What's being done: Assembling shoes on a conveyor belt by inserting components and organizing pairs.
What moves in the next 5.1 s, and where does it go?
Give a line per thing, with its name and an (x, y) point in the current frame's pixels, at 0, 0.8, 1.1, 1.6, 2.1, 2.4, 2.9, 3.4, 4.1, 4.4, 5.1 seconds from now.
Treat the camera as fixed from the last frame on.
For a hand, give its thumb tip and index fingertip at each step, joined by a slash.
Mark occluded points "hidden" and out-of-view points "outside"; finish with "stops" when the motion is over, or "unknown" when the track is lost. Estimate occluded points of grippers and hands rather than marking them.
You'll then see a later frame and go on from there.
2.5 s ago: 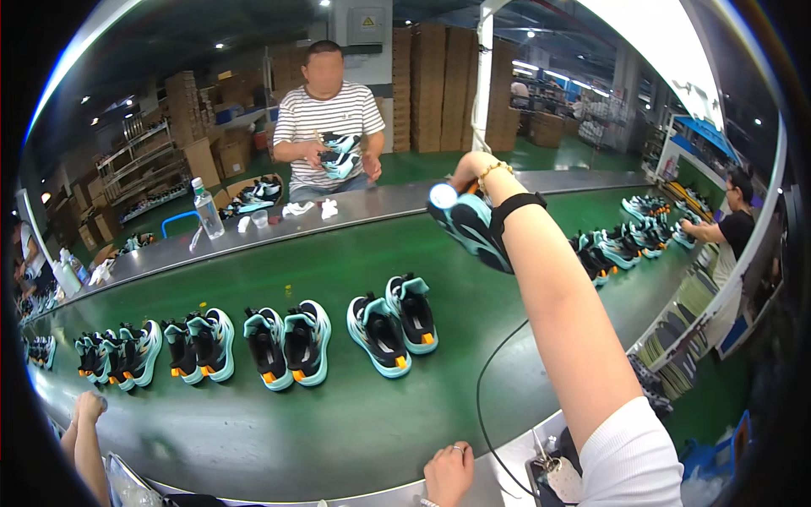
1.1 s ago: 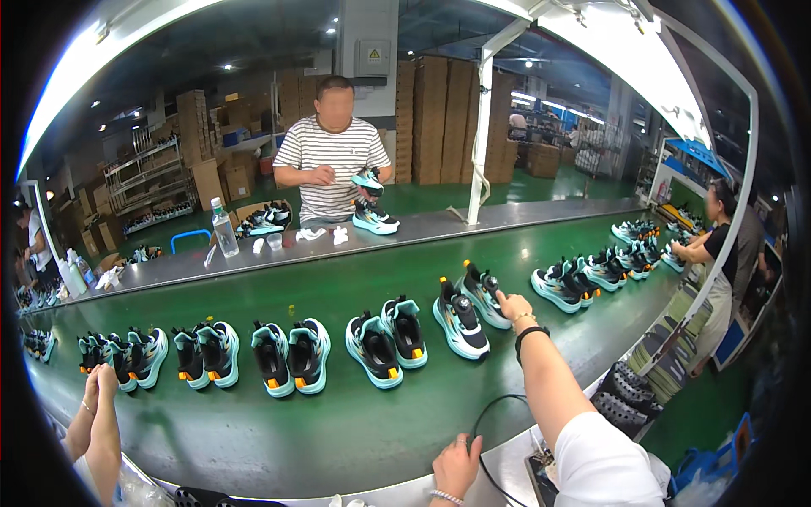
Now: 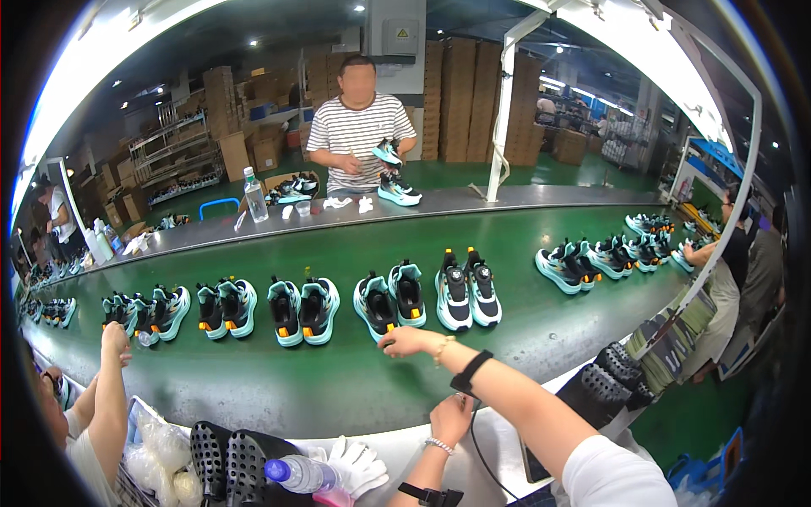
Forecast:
pair of teal and black sneakers: (566, 267) (566, 267) (566, 267) (566, 267) (566, 267) (566, 267) (557, 293) (477, 431) (460, 423) (475, 434) (475, 440)
black perforated shoe insert: hidden hidden hidden hidden hidden hidden hidden hidden hidden (600, 390) (562, 456)
left hand: (470, 399)/(465, 403) (457, 393)/(455, 390) (464, 383)/(458, 369) (499, 333)/(493, 298) (519, 313)/(523, 279) (579, 280)/(575, 259) (567, 307)/(554, 298) (498, 474)/(497, 457) (452, 427)/(447, 427) (472, 447)/(467, 447) (474, 447)/(470, 445)
right hand: (386, 352)/(377, 348) (464, 414)/(438, 390) (579, 476)/(565, 472) (606, 430)/(602, 440) (601, 429)/(597, 437) (601, 430)/(597, 437) (601, 430)/(597, 437) (601, 419)/(596, 428) (647, 396)/(643, 395) (608, 386)/(625, 380) (571, 467)/(596, 447)

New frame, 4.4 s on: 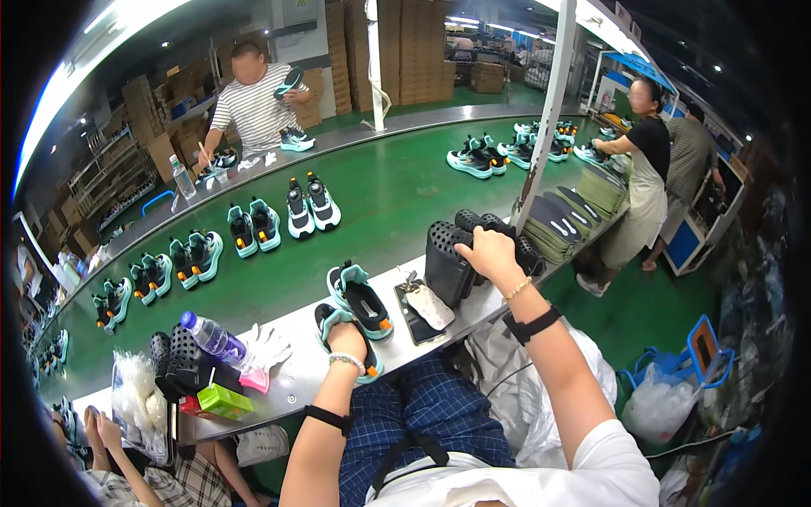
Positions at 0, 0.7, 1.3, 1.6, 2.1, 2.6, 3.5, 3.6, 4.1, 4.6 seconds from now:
black perforated shoe insert: (450, 253) (381, 301) (367, 339) (342, 349) hidden hidden hidden hidden hidden hidden
black perforated shoe insert: hidden hidden hidden hidden hidden (470, 229) (476, 222) (480, 221) (377, 303) (362, 290)
left hand: (351, 331)/(349, 334) (343, 326)/(343, 326) (320, 318)/(292, 305) (320, 314)/(323, 317) (326, 316)/(322, 314) (348, 335)/(324, 301) (330, 329)/(312, 295) (325, 322)/(306, 293) (389, 346)/(373, 317) (390, 343)/(372, 320)
right hand: (456, 247)/(480, 242) (389, 311)/(426, 295) (370, 336)/(403, 324) (327, 335)/(349, 325) (331, 330)/(341, 327) (500, 209)/(505, 189) (480, 231)/(494, 212) (484, 231)/(498, 213) (383, 304)/(400, 287) (360, 298)/(372, 284)

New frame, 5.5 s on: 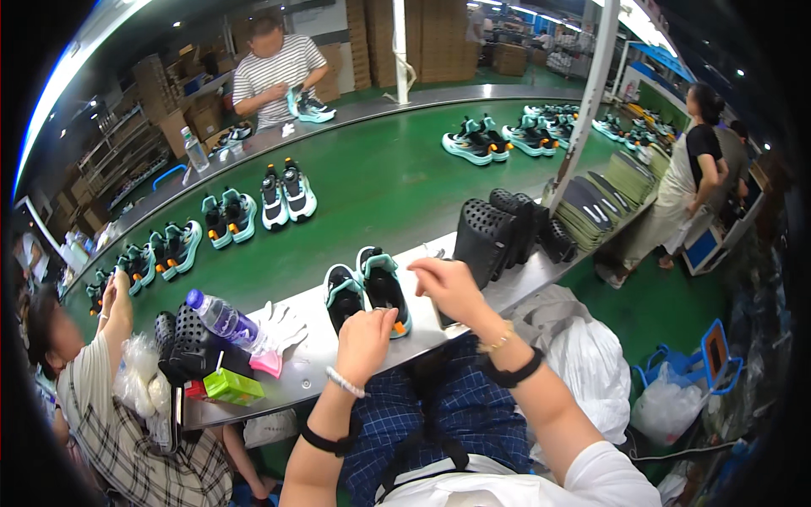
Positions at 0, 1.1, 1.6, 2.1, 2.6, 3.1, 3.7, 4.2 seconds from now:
pair of teal and black sneakers: (366, 294) (391, 292) (391, 292) (370, 295) (347, 197) (332, 178) (324, 179) (324, 179)
left hand: (389, 313)/(384, 316) (391, 397)/(431, 361) (382, 407)/(398, 397) (390, 349)/(381, 311) (368, 226)/(359, 211) (333, 201)/(329, 185) (392, 249)/(381, 224) (247, 389)/(219, 383)
right hand: (416, 273)/(408, 269) (398, 389)/(370, 392) (391, 407)/(359, 393) (514, 277)/(498, 278) (497, 285)/(490, 290) (493, 298)/(492, 303) (496, 285)/(490, 292) (494, 287)/(491, 290)

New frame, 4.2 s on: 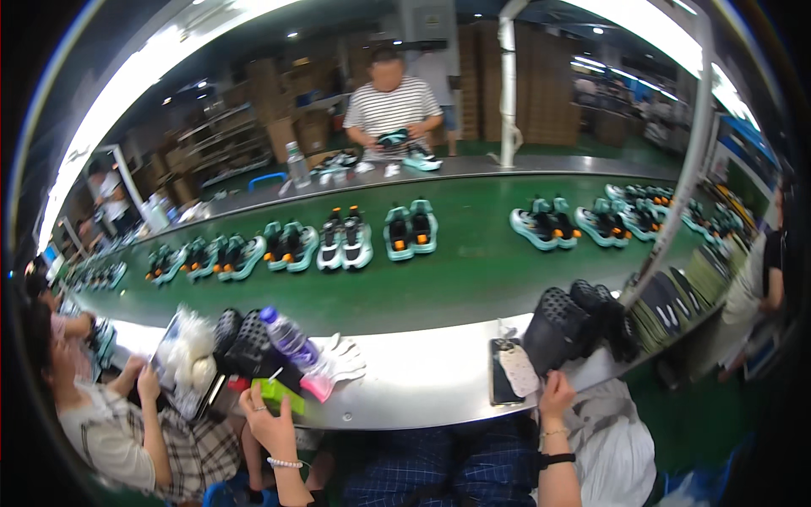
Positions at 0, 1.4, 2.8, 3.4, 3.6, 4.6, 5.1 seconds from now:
green drink carton: (278, 397) outside (531, 502) (544, 491) (560, 489) (590, 488) (582, 468)
left hand: (277, 400)/(251, 386) outside outside outside outside outside outside

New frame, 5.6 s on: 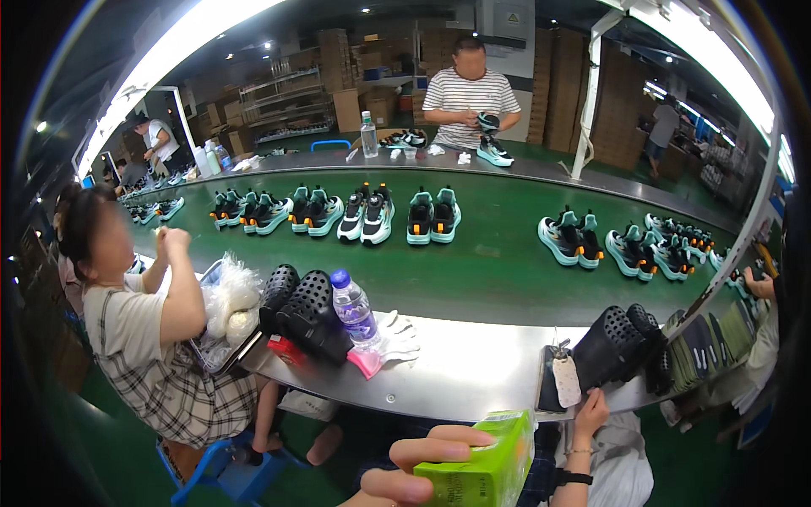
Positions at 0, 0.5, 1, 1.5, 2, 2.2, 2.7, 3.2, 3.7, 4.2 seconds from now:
green drink carton: (482, 466) (573, 482) outside outside hidden hidden hidden (604, 500) (646, 409) hidden
left hand: outside outside outside outside (537, 356)/(535, 351) (498, 332)/(496, 318) (498, 335)/(497, 319) (498, 340)/(498, 323) (521, 352)/(515, 335) unknown
right hand: (597, 390)/(590, 393) (596, 392)/(586, 396) outside/(644, 492) unknown

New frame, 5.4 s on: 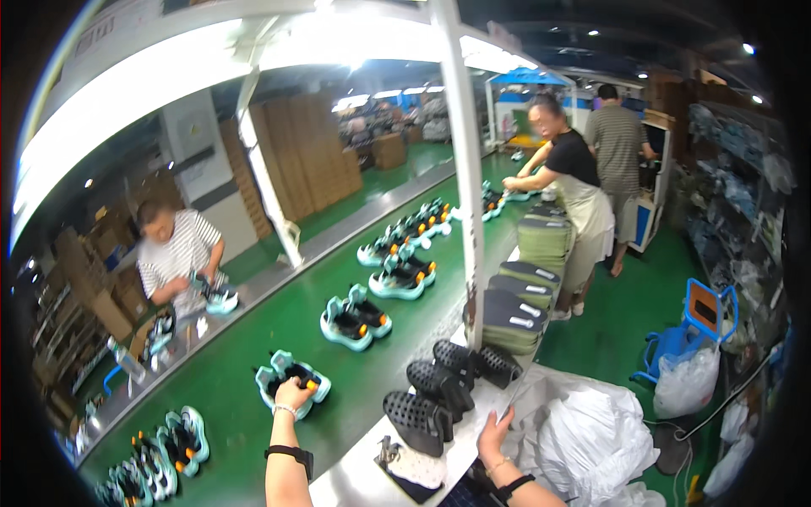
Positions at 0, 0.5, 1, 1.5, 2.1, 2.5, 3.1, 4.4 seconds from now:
pair of teal and black sneakers: (291, 383) (329, 502) (333, 504) outside (309, 505) (327, 500) (358, 489) (336, 501)
black perforated shoe insert: (418, 418) (418, 418) (418, 407) outside hidden hidden hidden hidden
black perforated shoe insert: (438, 384) (438, 384) (438, 384) (438, 384) (438, 384) (438, 384) (439, 376) (349, 500)
left hand: (317, 390)/(301, 388) outside outside/(299, 502) (307, 506)/(306, 498) (321, 501)/(325, 492) (336, 495)/(328, 478) (323, 503)/(292, 481) outside/(354, 498)
right hand: (492, 413)/(510, 405) (502, 406)/(513, 391) (423, 407)/(445, 389) outside outside outside/(328, 501) (431, 386)/(445, 365) (355, 506)/(365, 492)

